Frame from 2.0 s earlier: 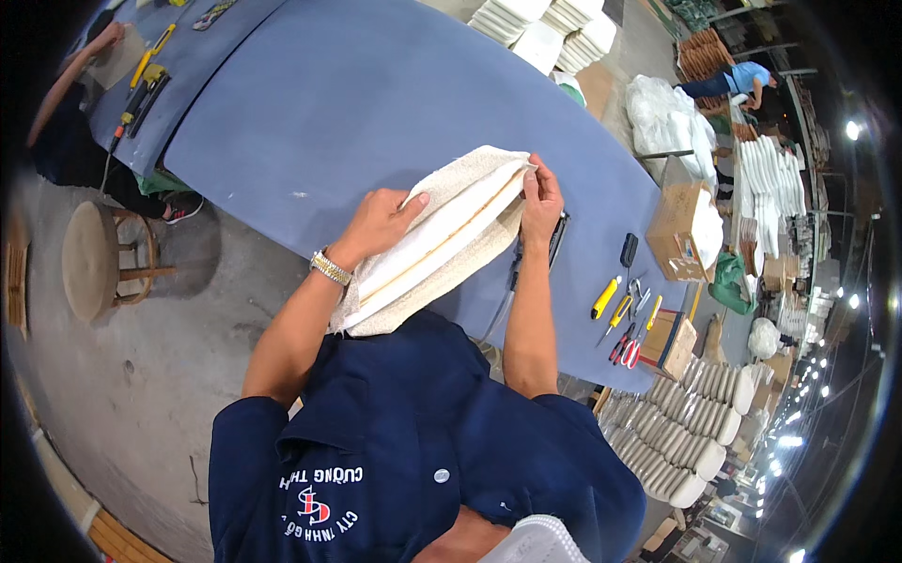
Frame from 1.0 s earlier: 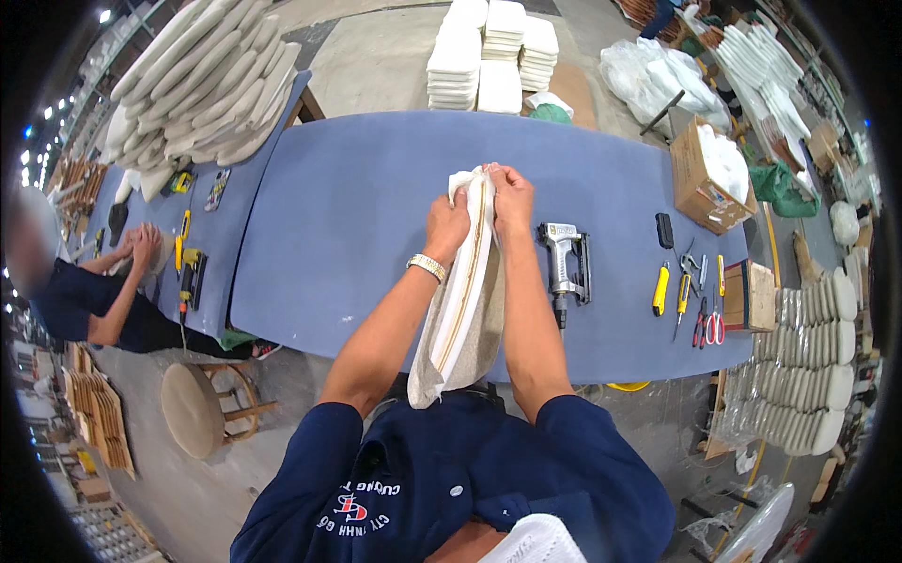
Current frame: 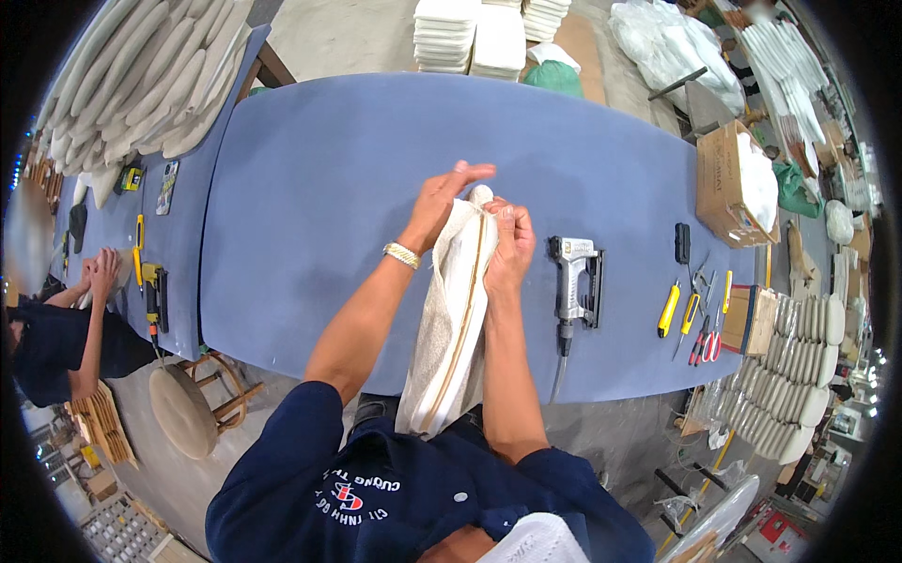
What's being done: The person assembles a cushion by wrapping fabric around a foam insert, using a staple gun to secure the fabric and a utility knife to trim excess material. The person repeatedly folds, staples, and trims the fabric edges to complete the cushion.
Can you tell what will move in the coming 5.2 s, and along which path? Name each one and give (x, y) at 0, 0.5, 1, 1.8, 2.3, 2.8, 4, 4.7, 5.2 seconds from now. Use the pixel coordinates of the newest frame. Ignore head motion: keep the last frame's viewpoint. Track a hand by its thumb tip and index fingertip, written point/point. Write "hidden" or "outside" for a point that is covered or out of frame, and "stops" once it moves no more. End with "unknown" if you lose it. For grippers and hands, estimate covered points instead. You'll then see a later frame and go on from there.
beige fabric-covered foam cushion: (451, 312) (443, 306) (475, 321) (473, 307) (473, 303) (470, 300) (475, 308) (450, 290) (489, 251)
silver pneumatic staple gun: (576, 277) (576, 277) (576, 277) (575, 251) (561, 242) (554, 240) (537, 221) (576, 283) (605, 325)
left hand: (463, 160)/(490, 181) (471, 176)/(490, 197) (510, 210)/(512, 193) (511, 233)/(517, 185) (506, 242)/(521, 184) (511, 231)/(518, 184) (518, 172)/(503, 203) (478, 173)/(462, 171) (477, 213)/(450, 150)
right hand: (506, 209)/(494, 218) (494, 213)/(479, 223) (551, 261)/(550, 253) (564, 272)/(564, 213) (563, 268)/(535, 206) (553, 267)/(518, 200) (535, 252)/(506, 184) (566, 298)/(580, 269) (628, 218)/(635, 191)

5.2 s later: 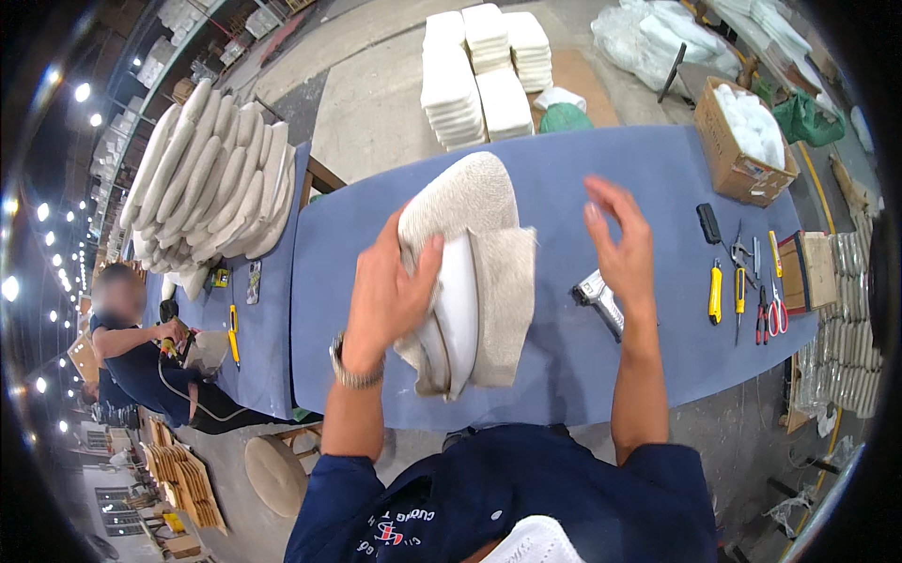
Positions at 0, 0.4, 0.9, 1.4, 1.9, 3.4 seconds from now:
beige fabric-covered foam cushion: (465, 267) (502, 297) (474, 317) (453, 298) (384, 369) (511, 325)
left hand: (442, 242)/(422, 208) (515, 330)/(471, 278) (490, 330)/(448, 278) (459, 343)/(419, 289) (357, 434)/(327, 398) (505, 360)/(476, 322)
right hand: (588, 210)/(589, 186) (518, 173)/(477, 191) (444, 248)/(471, 252) (460, 184)/(451, 219) (442, 275)/(435, 295) (543, 232)/(523, 246)

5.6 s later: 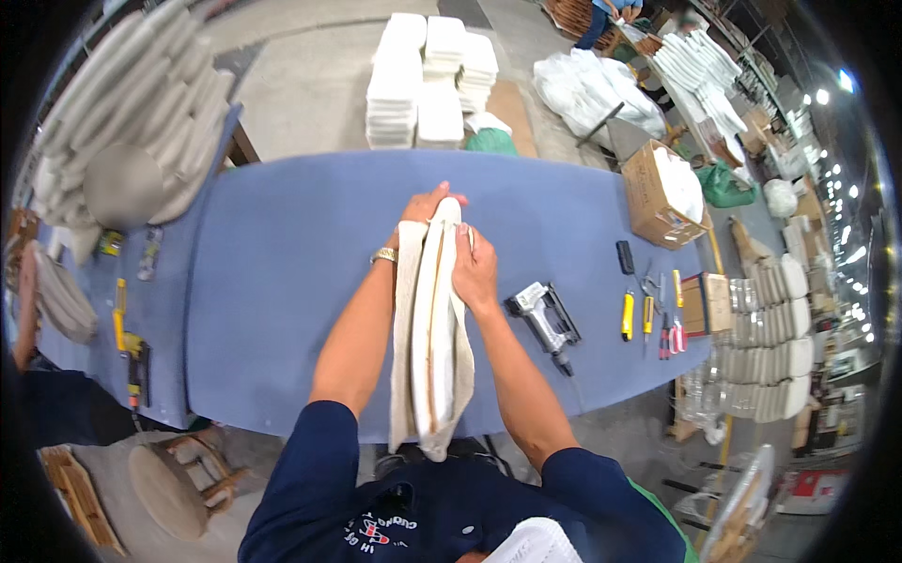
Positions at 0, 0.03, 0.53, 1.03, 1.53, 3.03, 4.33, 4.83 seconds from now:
beige fabric-covered foam cushion: (433, 324) (440, 324) (476, 325) (461, 304) (448, 320) (453, 279) (451, 265) (449, 271)
silver pneumatic staple gun: (543, 317) (543, 317) (543, 317) (543, 317) (543, 317) (547, 325) (510, 242) (503, 237)
left hand: (455, 183)/(469, 205) (465, 185)/(480, 205) (512, 221)/(511, 234) (488, 218)/(499, 220) (469, 213)/(482, 224) (471, 241)/(488, 220) (471, 241)/(488, 209) (476, 195)/(493, 226)
right hand: (464, 228)/(457, 245) (471, 228)/(465, 244) (514, 230)/(512, 248) (470, 256)/(481, 257) (461, 266)/(468, 265) (539, 343)/(557, 313) (503, 257)/(494, 215) (499, 254)/(487, 211)

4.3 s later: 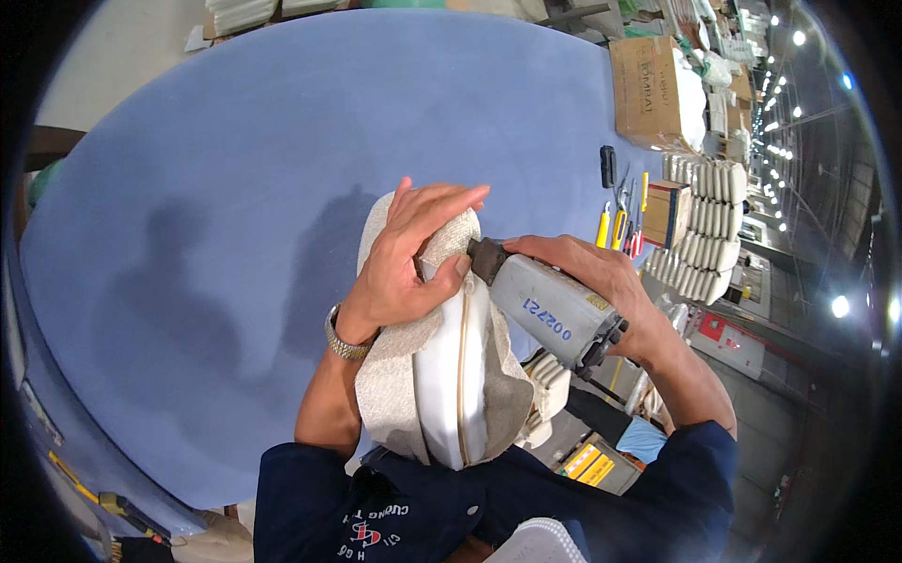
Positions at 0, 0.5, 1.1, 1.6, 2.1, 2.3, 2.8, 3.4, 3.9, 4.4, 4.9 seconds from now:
beige fabric-covered foam cushion: (444, 345) (436, 342) (429, 340) (425, 345) (431, 351) (417, 346) (351, 379) (612, 472) (530, 498) (324, 470) (382, 515)
silver pneumatic staple gun: (547, 303) (536, 301) (517, 303) (502, 307) (501, 274) (522, 290) (511, 285) (537, 312) stops
left hand: (457, 268)/(481, 191) (456, 165)/(479, 205) (461, 163)/(457, 221) (439, 151)/(451, 216) (438, 137)/(447, 191) (416, 137)/(420, 185) (289, 249)/(235, 239) (598, 457)/(612, 496) (545, 505)/(542, 556) outside outside
right hand: (539, 338)/(514, 241) (532, 332)/(500, 231) (521, 313)/(478, 231) (505, 322)/(465, 228) (495, 295)/(473, 216) (503, 302)/(512, 239) (482, 311)/(490, 282) (692, 427)/(689, 425) (643, 535)/(515, 489) (323, 318)/(298, 286) (453, 406)/(449, 386)

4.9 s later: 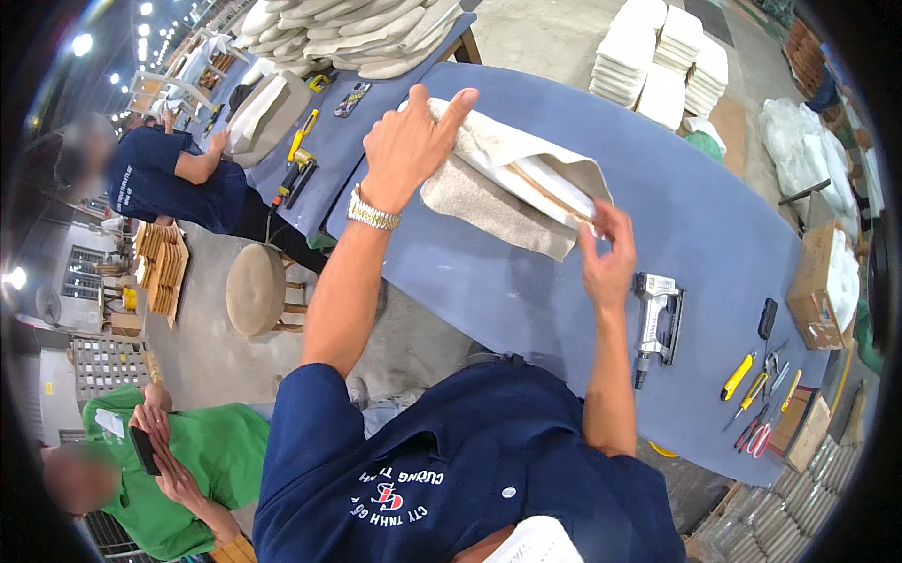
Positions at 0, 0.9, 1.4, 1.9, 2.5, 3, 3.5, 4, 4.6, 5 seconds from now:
beige fabric-covered foam cushion: (510, 183) (518, 210) (525, 341) (534, 330) (543, 330) (551, 338) (539, 344) stops
wide yellow utility knife: (738, 374) (738, 374) (738, 374) (738, 374) (738, 374) (719, 376) (593, 353) (567, 363) stops
left hand: (473, 96)/(425, 106) (514, 186)/(485, 118) (575, 305)/(586, 265) (574, 283)/(575, 278) (570, 296)/(573, 288) (581, 303)/(578, 299) (582, 307)/(581, 303) stops
right hand: (585, 224)/(595, 204) (560, 137)/(556, 162) (590, 300)/(573, 308) (588, 296)/(577, 314) (692, 333)/(698, 334) (724, 363)/(726, 364) (590, 322)/(590, 320) (572, 334)/(572, 330) (568, 331)/(571, 332) (564, 335)/(569, 338)

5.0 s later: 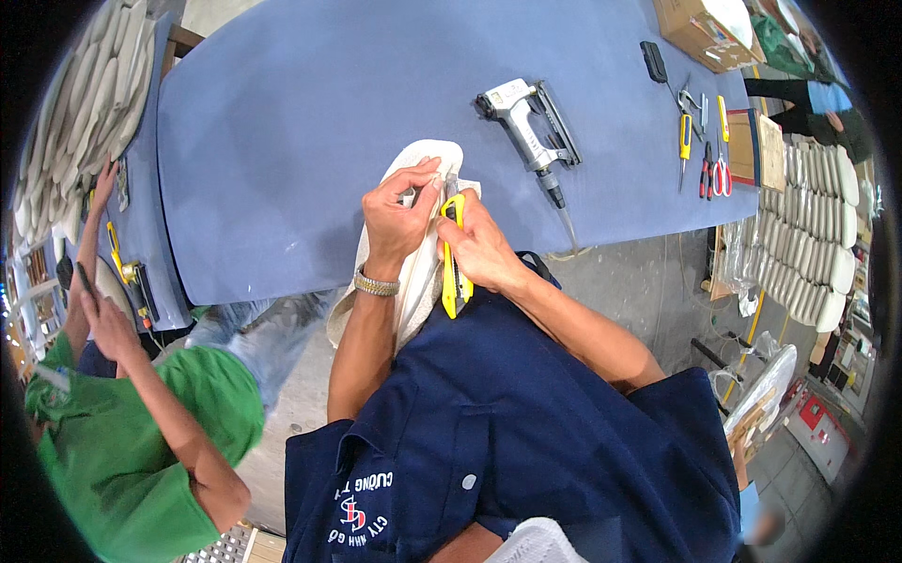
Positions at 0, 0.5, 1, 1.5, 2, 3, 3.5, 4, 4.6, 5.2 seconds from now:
beige fabric-covered foam cushion: (417, 253) (416, 250) (411, 246) (403, 250) (400, 244) (408, 248) (408, 244) (405, 251) (419, 244) (417, 242)
wide yellow utility knife: (452, 251) (446, 256) (452, 256) (443, 246) (438, 245) (438, 246) (444, 258) (490, 201) (471, 209) (486, 188)
left hand: (434, 180)/(437, 176) (427, 170)/(427, 169) (414, 156)/(415, 157) (426, 167)/(424, 148) (414, 155)/(408, 149) (425, 160)/(419, 150) (422, 151)/(414, 147) (409, 151)/(415, 146) (422, 194)/(433, 167) (400, 195)/(402, 170)
right hand: (438, 220)/(448, 217) (431, 227)/(444, 221) (433, 222)/(441, 216) (427, 205)/(430, 199) (422, 202)/(424, 195) (421, 209)/(432, 206) (422, 223)/(432, 217) (461, 180)/(476, 166) (450, 177)/(451, 180) (460, 194)/(468, 163)

